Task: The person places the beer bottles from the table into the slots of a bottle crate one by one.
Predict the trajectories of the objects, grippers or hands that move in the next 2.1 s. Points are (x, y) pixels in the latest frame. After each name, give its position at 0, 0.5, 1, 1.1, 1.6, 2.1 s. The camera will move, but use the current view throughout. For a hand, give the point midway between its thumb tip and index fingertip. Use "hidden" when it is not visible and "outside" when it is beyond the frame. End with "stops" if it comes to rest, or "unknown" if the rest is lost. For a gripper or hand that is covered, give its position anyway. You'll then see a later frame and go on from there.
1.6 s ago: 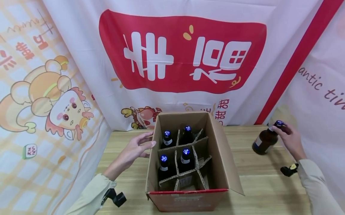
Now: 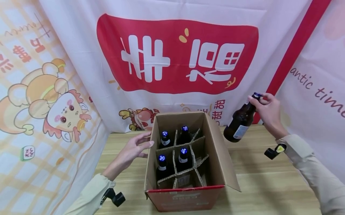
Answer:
brown beer bottle with blue cap: (240, 120) (235, 113) (211, 123) (204, 132) (185, 165) (183, 177)
right hand: (249, 97) (241, 85) (213, 91) (203, 101) (177, 141) (172, 167)

